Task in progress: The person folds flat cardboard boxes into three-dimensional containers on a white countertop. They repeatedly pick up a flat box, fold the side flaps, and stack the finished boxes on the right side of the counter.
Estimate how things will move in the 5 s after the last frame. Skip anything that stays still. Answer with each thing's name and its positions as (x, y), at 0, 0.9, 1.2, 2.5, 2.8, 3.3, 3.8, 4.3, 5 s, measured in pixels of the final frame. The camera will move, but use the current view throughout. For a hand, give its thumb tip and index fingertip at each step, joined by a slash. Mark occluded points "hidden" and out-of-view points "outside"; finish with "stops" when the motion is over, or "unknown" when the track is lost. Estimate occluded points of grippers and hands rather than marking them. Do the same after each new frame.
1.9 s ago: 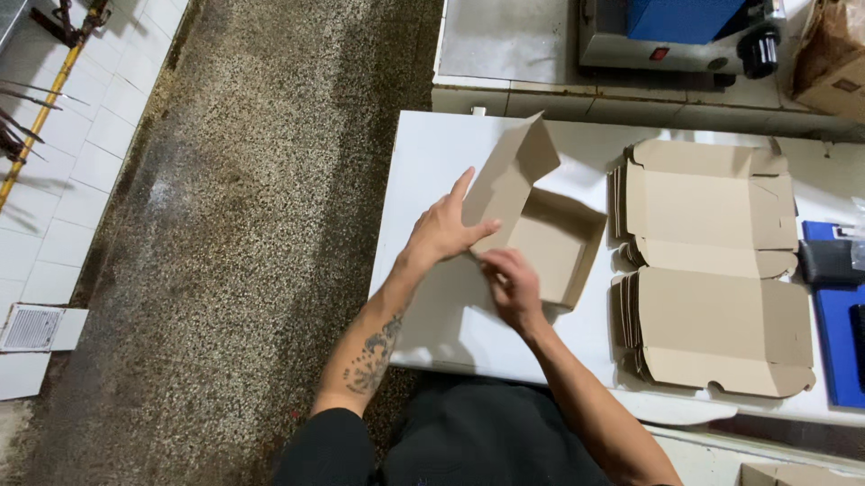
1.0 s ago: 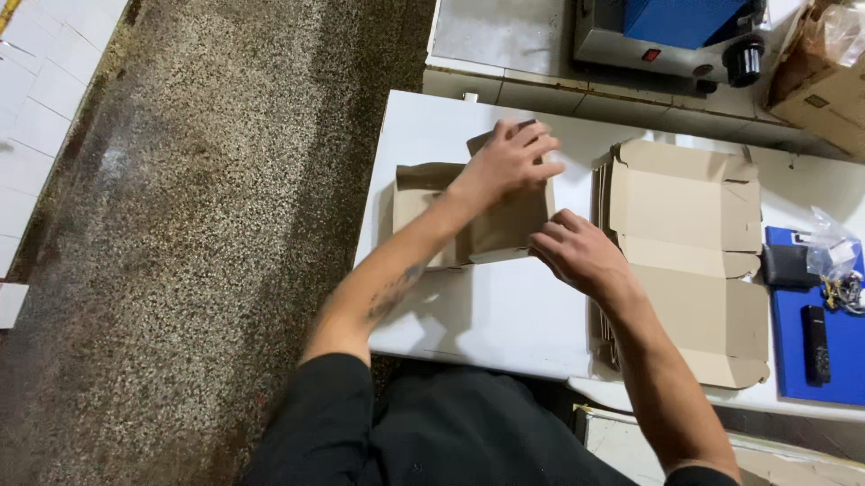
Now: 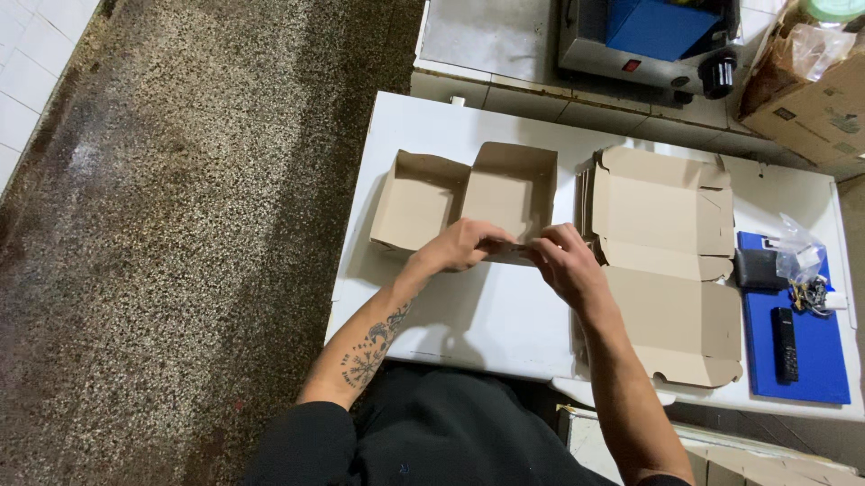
brown cardboard clamshell box: (468, 200) (467, 201) (464, 200) (461, 202) (471, 198) (458, 237) (462, 247) (471, 247) (474, 249)
left hand: (489, 252)/(512, 242) (493, 255)/(512, 245) (500, 254)/(512, 246) (501, 256)/(509, 249) (492, 254)/(495, 243) (417, 228)/(403, 223) (393, 257)/(423, 248) (399, 278)/(429, 254) (431, 272)/(421, 250)
right hand: (533, 253)/(531, 249) (528, 260)/(529, 265) (538, 255)/(531, 257) (543, 256)/(543, 248) (569, 230)/(556, 218) (516, 274)/(514, 218) (502, 310)/(490, 285) (520, 309)/(514, 281) (509, 300)/(523, 280)

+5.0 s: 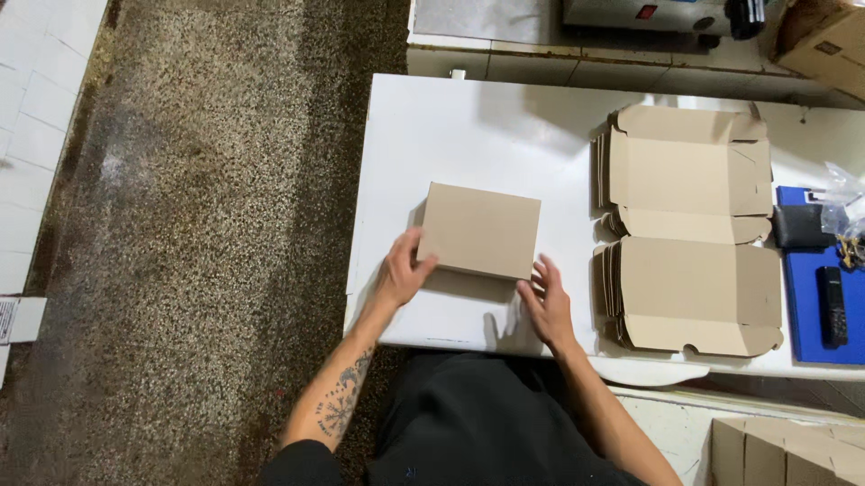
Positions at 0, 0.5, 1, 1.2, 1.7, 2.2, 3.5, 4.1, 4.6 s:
brown cardboard clamshell box: (480, 231) (617, 228) outside outside outside outside hidden hidden hidden
brown cardboard clamshell box: (695, 229) (695, 229) (695, 229) (695, 229) (695, 229) (695, 229) (710, 220) (515, 184) (446, 196)
left hand: (435, 258)/(425, 237) (543, 238)/(531, 204) outside outside outside (738, 366)/(743, 355) (529, 272)/(532, 269) (474, 281)/(464, 273) (460, 272)/(470, 261)
right hand: (518, 282)/(532, 260) (671, 317)/(682, 303) outside outside outside outside (660, 278)/(652, 282) (554, 279)/(547, 270) (530, 294)/(519, 265)

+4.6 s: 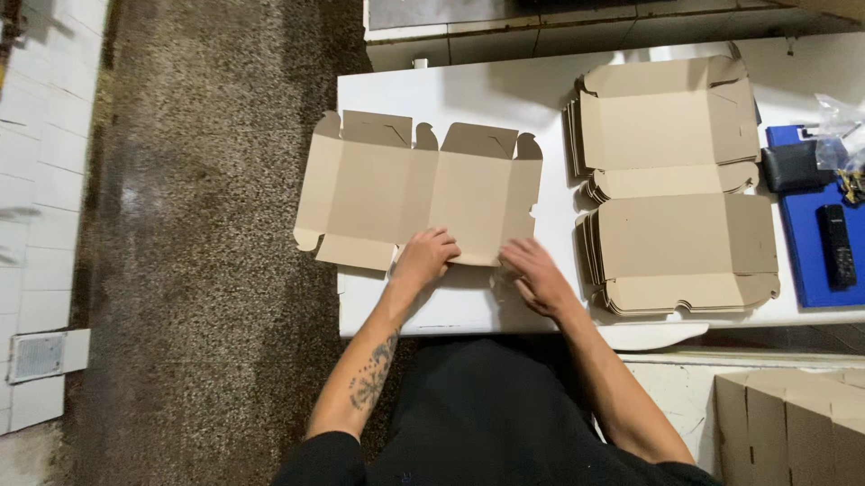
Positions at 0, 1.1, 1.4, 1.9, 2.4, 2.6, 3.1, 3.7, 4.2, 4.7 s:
brown cardboard clamshell box: (422, 193) (408, 196) (409, 205) (420, 223) (425, 197) (435, 188) (467, 165) (429, 178) (437, 177) (458, 172)
left hand: (446, 266)/(454, 254) (466, 254)/(484, 242) (464, 275)/(475, 269) (489, 204)/(494, 176) (495, 216)/(501, 210) (509, 229)/(505, 220) (473, 244)/(485, 215) (418, 256)/(425, 246) (445, 224)/(443, 228) (477, 225)/(473, 228)
right hand: (515, 279)/(500, 252) (499, 247)/(493, 249) (522, 244)/(525, 235) (542, 226)/(538, 219) (515, 240)/(517, 234) (506, 254)/(514, 246) (481, 279)/(489, 269) (477, 252)/(472, 250) (473, 226)/(467, 225) (488, 230)/(477, 218)

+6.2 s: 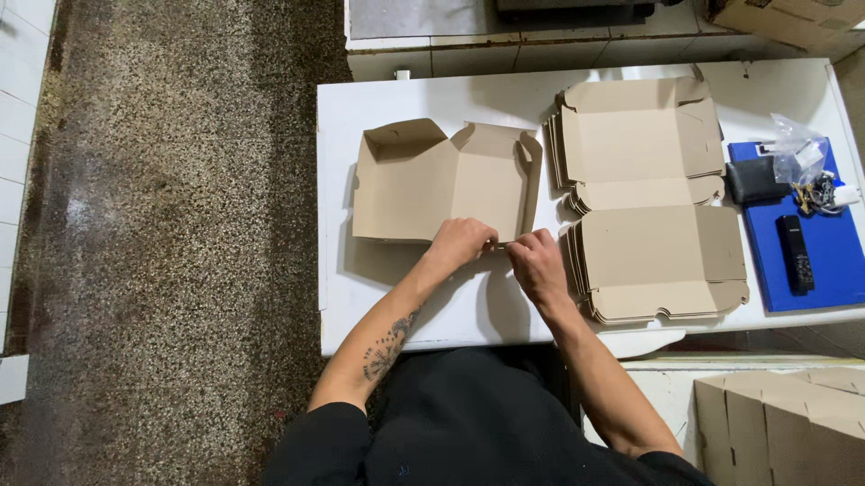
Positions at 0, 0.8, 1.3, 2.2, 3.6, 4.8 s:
brown cardboard clamshell box: (450, 182) (449, 201) (442, 184) (441, 192) (468, 201) (476, 199)
left hand: (484, 246)/(486, 244) (414, 201)/(422, 195) (369, 278)/(382, 262) (366, 251)/(362, 250) (386, 259)/(383, 261) (390, 250)/(393, 247)
right hand: (510, 249)/(510, 251) (481, 283)/(453, 263) (417, 261)/(419, 259) (409, 238)/(401, 218) (406, 247)/(409, 252) (465, 252)/(464, 250)

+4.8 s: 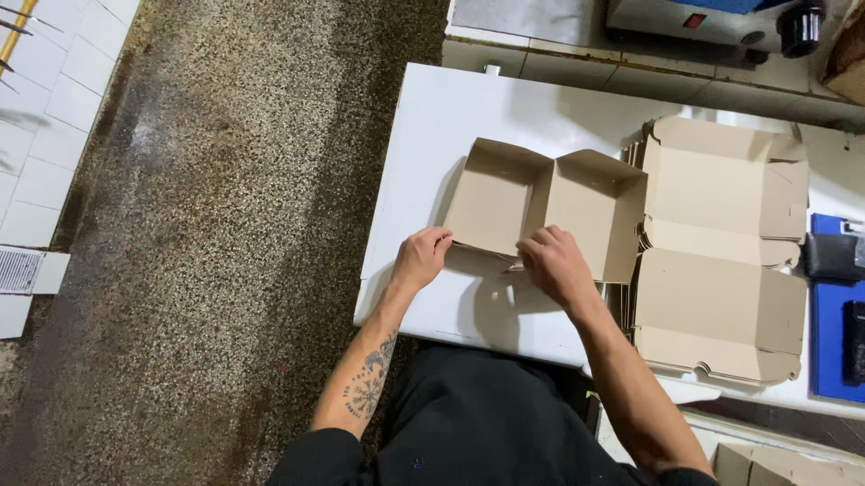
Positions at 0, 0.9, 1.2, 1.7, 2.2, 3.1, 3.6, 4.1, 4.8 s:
brown cardboard clamshell box: (547, 209) (545, 200) (544, 201) (541, 196) (542, 204) (536, 185) (529, 236) stops
left hand: (449, 239)/(452, 236) (503, 255)/(500, 259) (496, 256)/(499, 260) (496, 257)/(503, 259) (498, 252)/(492, 245) (488, 163)/(451, 125) (456, 202)/(481, 172) (467, 245)/(463, 224) (471, 252)/(471, 242)
right hand: (523, 258)/(522, 256) (521, 258)/(520, 262) (521, 257)/(521, 257) (523, 260)/(522, 258) (549, 277)/(557, 284) (595, 226)/(617, 171) (588, 259)/(594, 216) (577, 319)/(566, 293) (548, 296)/(552, 283)

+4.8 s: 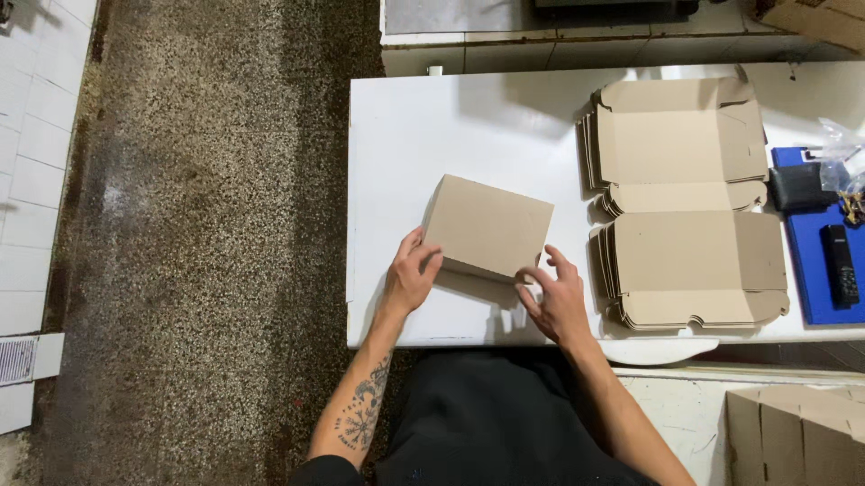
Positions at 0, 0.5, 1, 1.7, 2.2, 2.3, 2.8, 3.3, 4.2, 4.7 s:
brown cardboard clamshell box: (488, 228) (496, 228) (511, 234) (531, 246) (532, 244) (534, 242) (538, 246) (541, 246) (547, 251) (548, 250)
left hand: (440, 258)/(440, 248) (449, 241)/(434, 226) (465, 270)/(464, 233) (530, 294)/(518, 239) (553, 290)/(519, 240) (547, 285)/(520, 242) (539, 293)/(528, 248) (534, 290)/(535, 245) (532, 300)/(543, 252) (534, 300)/(543, 251)
right hand: (523, 286)/(525, 273) (530, 260)/(548, 249) (519, 291)/(565, 244) (531, 303)/(574, 238) (544, 294)/(586, 232) (543, 291)/(588, 231) (554, 282)/(591, 231) (571, 286)/(594, 247) (578, 291)/(568, 262) (582, 288)/(571, 264)

